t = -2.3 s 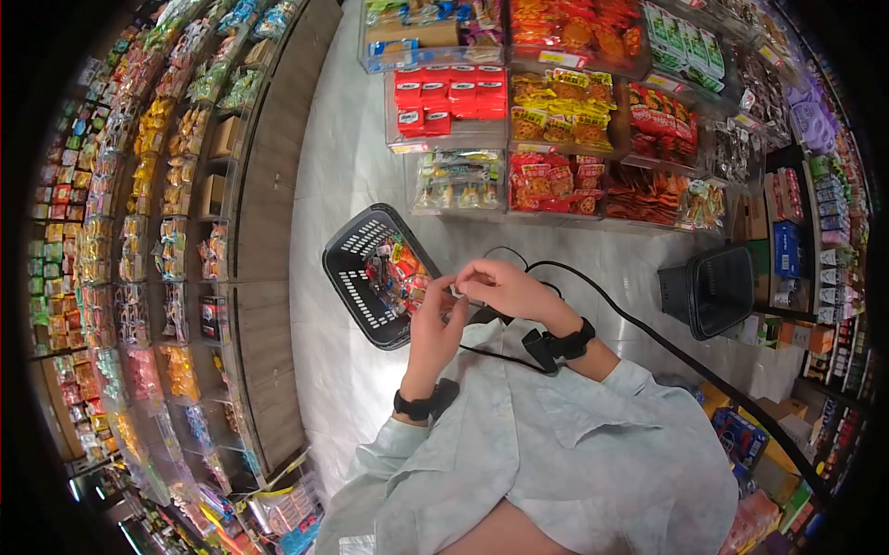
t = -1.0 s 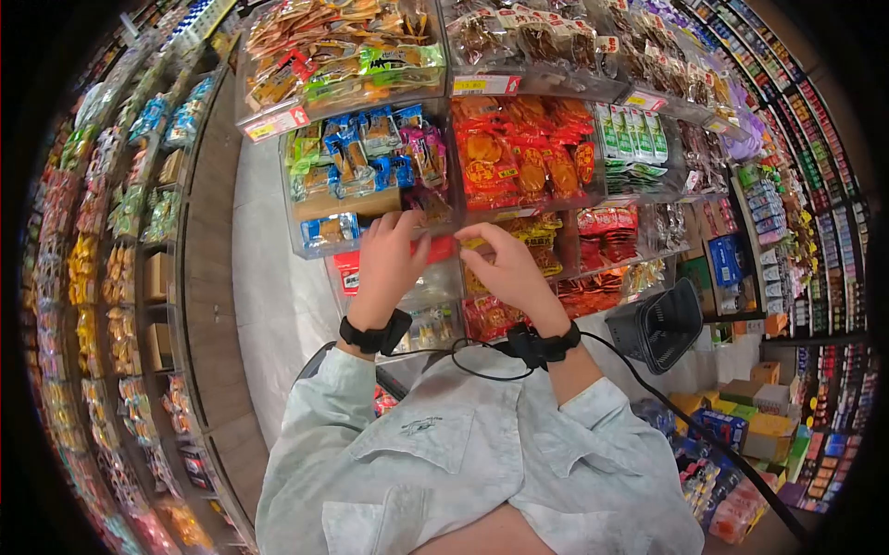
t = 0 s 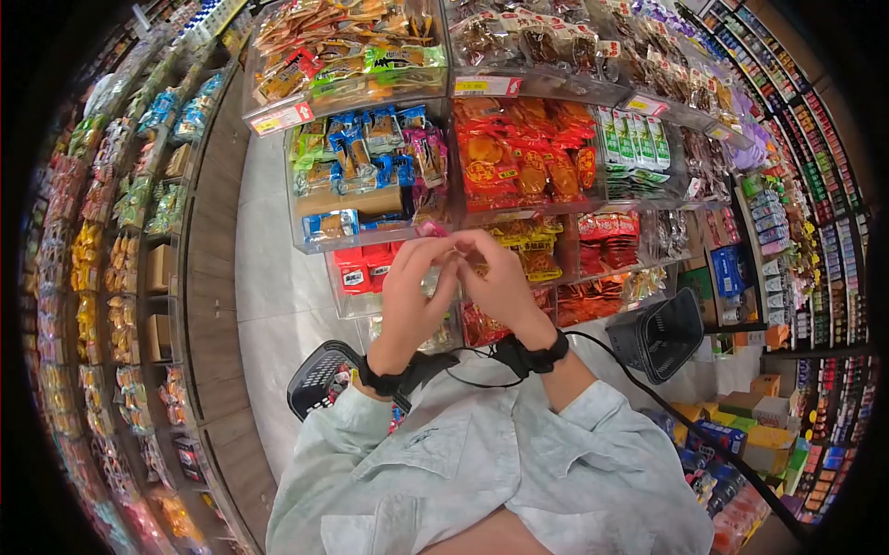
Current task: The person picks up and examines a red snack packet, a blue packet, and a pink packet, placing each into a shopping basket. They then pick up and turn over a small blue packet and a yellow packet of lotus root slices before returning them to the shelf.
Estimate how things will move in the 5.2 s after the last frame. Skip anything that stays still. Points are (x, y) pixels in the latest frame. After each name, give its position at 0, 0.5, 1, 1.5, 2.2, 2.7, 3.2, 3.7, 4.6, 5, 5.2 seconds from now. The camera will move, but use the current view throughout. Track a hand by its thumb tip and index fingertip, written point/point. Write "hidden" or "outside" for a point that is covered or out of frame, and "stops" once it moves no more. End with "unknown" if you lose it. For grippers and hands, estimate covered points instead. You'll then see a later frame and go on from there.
pink snack packet: (439, 239) (549, 384) (571, 433) (467, 533) outside (497, 509) (498, 499) (416, 541) (357, 545) hidden hidden
left hand: (451, 268)/(453, 241) (519, 393)/(515, 386) (553, 447)/(548, 447) (455, 541)/(450, 544) outside (490, 503)/(483, 502) (487, 495)/(481, 492) (410, 542)/(407, 542) (347, 554)/(351, 545) (409, 510)/(410, 502) (465, 471)/(467, 462)
right hand: (457, 260)/(455, 238) (557, 406)/(546, 380) (574, 445)/(564, 425) (478, 530)/(465, 518) outside (497, 517)/(509, 509) (498, 504)/(506, 500) (420, 539)/(435, 534) (406, 554)/(396, 543) (451, 497)/(443, 489) (483, 460)/(473, 454)

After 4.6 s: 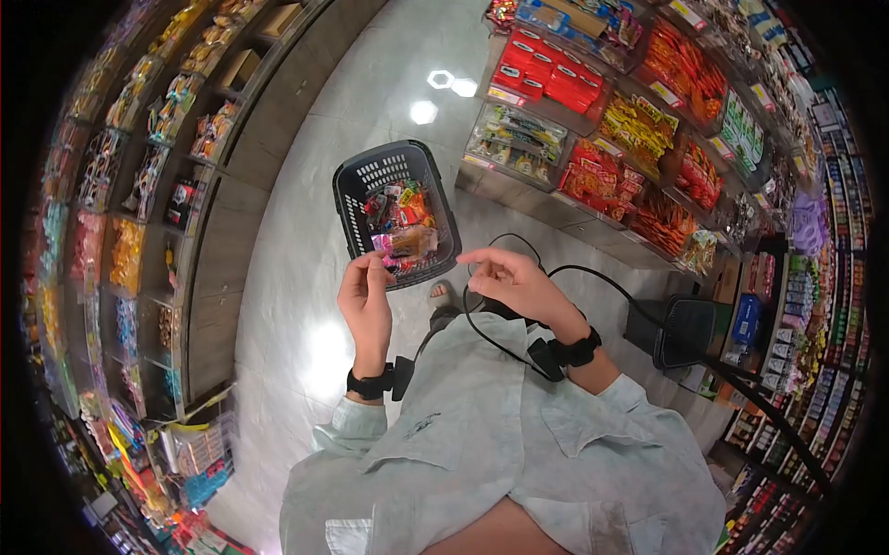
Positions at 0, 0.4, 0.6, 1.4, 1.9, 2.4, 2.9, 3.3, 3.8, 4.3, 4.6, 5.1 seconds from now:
small blue snack packet: (549, 12) (549, 12) (549, 12) (549, 12) (549, 12) (549, 12) (549, 12) (561, 9) (575, 5) (675, 143) (678, 173) (637, 213)
left hand: (375, 259)/(386, 255) (512, 220)/(515, 215) (596, 200)/(598, 196) (619, 98)/(616, 89) (613, 62)/(610, 58) (584, 45)/(582, 43) (577, 30)/(575, 26) (596, 2)/outside (605, 2)/outside (656, 145)/(667, 145) (674, 182)/(683, 182) (648, 245)/(657, 240)
right hand: (473, 282)/(462, 265) (570, 223)/(559, 216) (613, 202)/(602, 195) (670, 166)/(665, 161) (651, 136)/(647, 134) (645, 119)/(640, 117) (651, 128)/(646, 126) (660, 135)/(655, 132) (648, 151)/(644, 149) (668, 148)/(660, 143) (676, 188)/(669, 177) (650, 235)/(639, 224)

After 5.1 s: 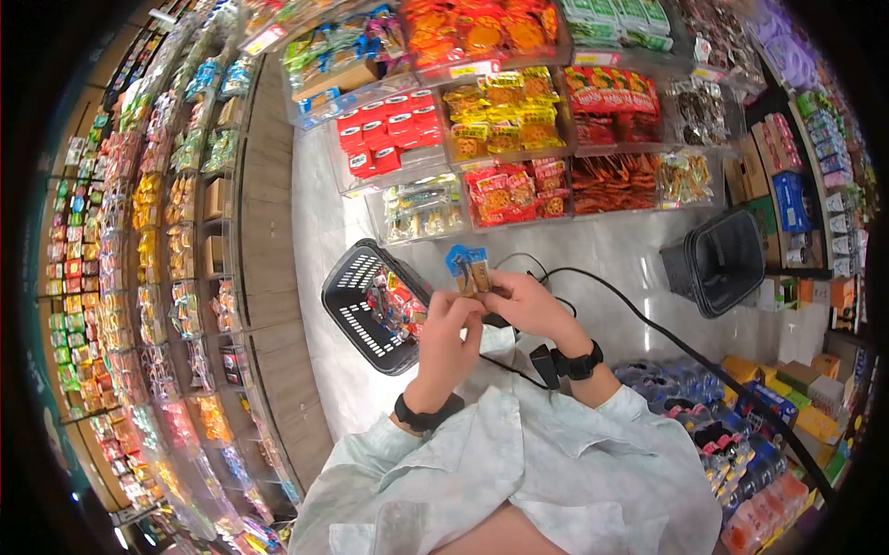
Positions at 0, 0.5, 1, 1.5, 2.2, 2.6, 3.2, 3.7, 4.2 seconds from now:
small blue snack packet: (469, 271) (386, 346) (325, 394) hidden hidden hidden hidden hidden hidden
left hand: (475, 316)/(480, 307) (387, 406)/(378, 394) (352, 453)/(338, 440) (389, 428)/(381, 415) (534, 309)/(532, 282) (526, 194)/(511, 151) (503, 96)/(472, 57) (511, 92)/(476, 60) (519, 97)/(481, 69)
right hand: (483, 296)/(470, 287) (383, 377)/(387, 372) (350, 435)/(341, 406) (389, 413)/(384, 403) (536, 273)/(528, 260) (566, 186)/(563, 167) (541, 94)/(553, 70) (534, 83)/(544, 60) (576, 77)/(613, 62)

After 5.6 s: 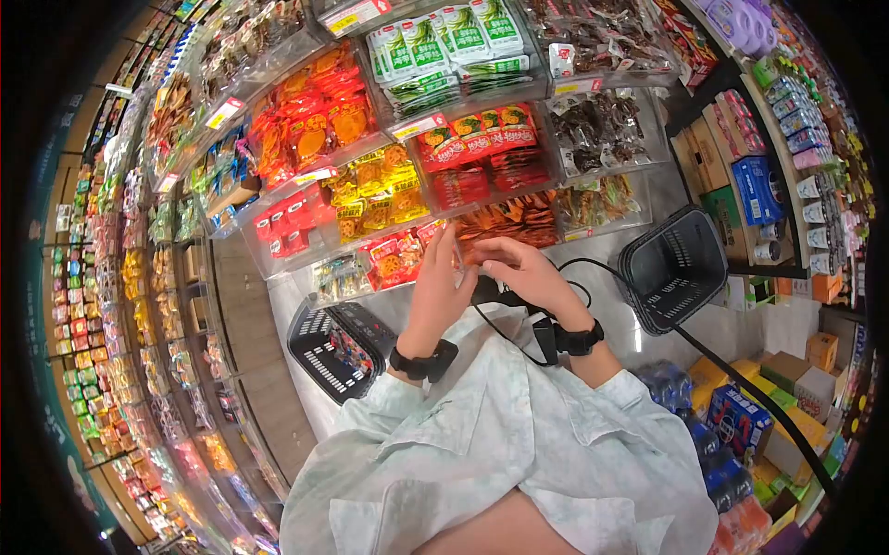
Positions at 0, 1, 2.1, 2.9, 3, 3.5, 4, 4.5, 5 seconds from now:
yellow lotus root packet: hidden hidden hidden (394, 194) (394, 194) (406, 193) (386, 188) (426, 335) (400, 397)
left hand: (472, 269)/(449, 225) (318, 177)/(331, 170) (382, 258)/(392, 256) (369, 200)/(377, 198) (371, 189)/(379, 188) (396, 163)/(397, 166) (388, 209)/(392, 213) (428, 351)/(428, 344) (404, 401)/(402, 388)
right hand: (487, 266)/(476, 247) (417, 248)/(419, 237) (475, 286)/(470, 274) (457, 228)/(457, 220) (458, 222)/(458, 213) (466, 223)/(469, 214) (455, 244)/(454, 229) (443, 343)/(439, 333) (402, 378)/(404, 388)

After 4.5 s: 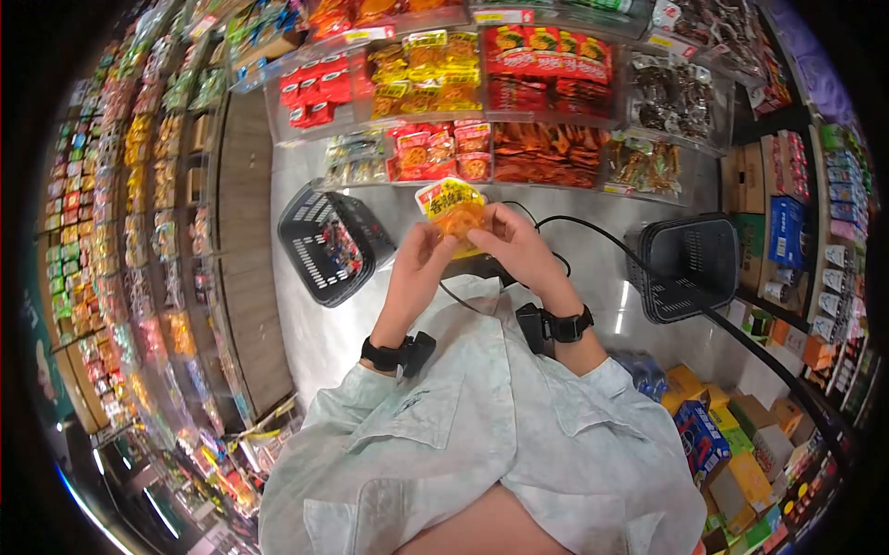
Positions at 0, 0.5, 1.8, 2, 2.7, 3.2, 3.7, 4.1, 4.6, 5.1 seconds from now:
yellow lotus root packet: (456, 216) (402, 285) (240, 344) (223, 320) (343, 230) stops
left hand: (451, 238)/(451, 232) (404, 293)/(404, 277) (239, 349)/(254, 344) (222, 332)/(234, 329) (219, 308)/(223, 302) (248, 335)/(252, 332) (265, 320)/(269, 318) (333, 300)/(336, 293) (370, 198)/(375, 194) (402, 107)/(406, 102)
right hand: (471, 233)/(468, 222) (412, 262)/(407, 278) (234, 338)/(238, 333) (221, 313)/(227, 305) (207, 293)/(213, 282) (236, 327)/(240, 323) (260, 330)/(261, 325) (324, 295)/(321, 284) (412, 188)/(411, 181) (431, 117)/(443, 113)

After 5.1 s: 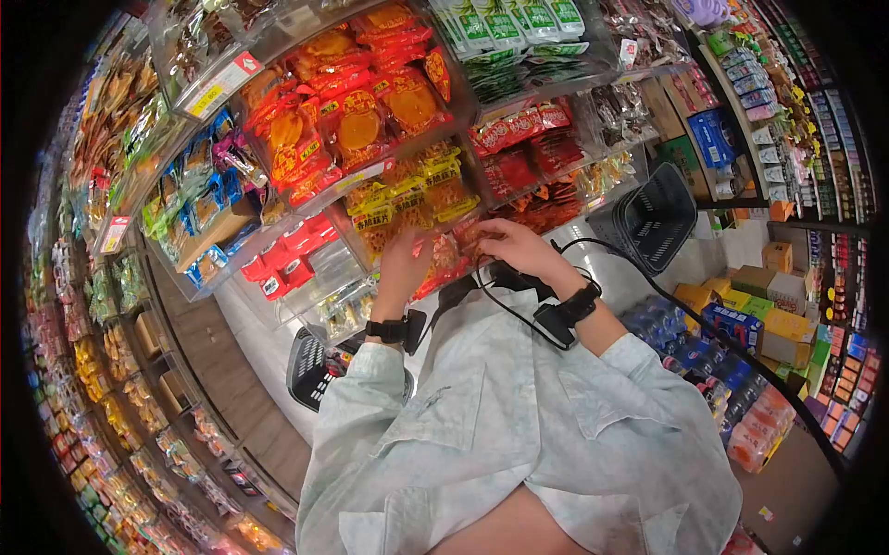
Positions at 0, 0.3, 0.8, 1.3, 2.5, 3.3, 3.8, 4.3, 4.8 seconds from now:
yellow lotus root packet: (447, 194) (447, 194) (446, 195) (447, 198) (579, 343) (494, 467) (453, 518) (435, 518) (377, 488)
left hand: (429, 243)/(426, 234) (436, 227)/(423, 216) (445, 217)/(431, 205) (436, 212)/(433, 207) (582, 361)/(573, 342) (500, 492)/(497, 487) (453, 541)/(451, 536) (430, 536)/(428, 532) (383, 503)/(373, 500)
right hand: (481, 246)/(476, 232) (465, 214)/(459, 208) (462, 212)/(466, 221) (468, 205)/(464, 207) (606, 337)/(596, 334) (503, 480)/(501, 476) (454, 535)/(448, 528) (432, 531)/(429, 526) (369, 495)/(362, 490)

